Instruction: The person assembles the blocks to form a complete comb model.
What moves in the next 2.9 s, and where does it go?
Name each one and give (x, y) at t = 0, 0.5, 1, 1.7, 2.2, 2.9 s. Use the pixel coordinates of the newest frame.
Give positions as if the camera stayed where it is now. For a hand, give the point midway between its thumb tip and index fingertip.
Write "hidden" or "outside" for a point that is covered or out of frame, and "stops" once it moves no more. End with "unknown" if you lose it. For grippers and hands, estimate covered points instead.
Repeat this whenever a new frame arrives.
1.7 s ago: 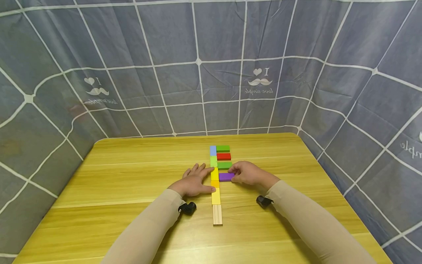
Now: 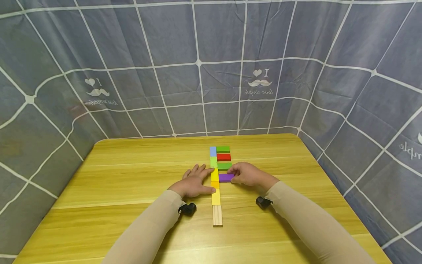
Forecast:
right hand: (227, 179) (227, 179) (227, 179) (228, 180) (233, 175) (275, 168)

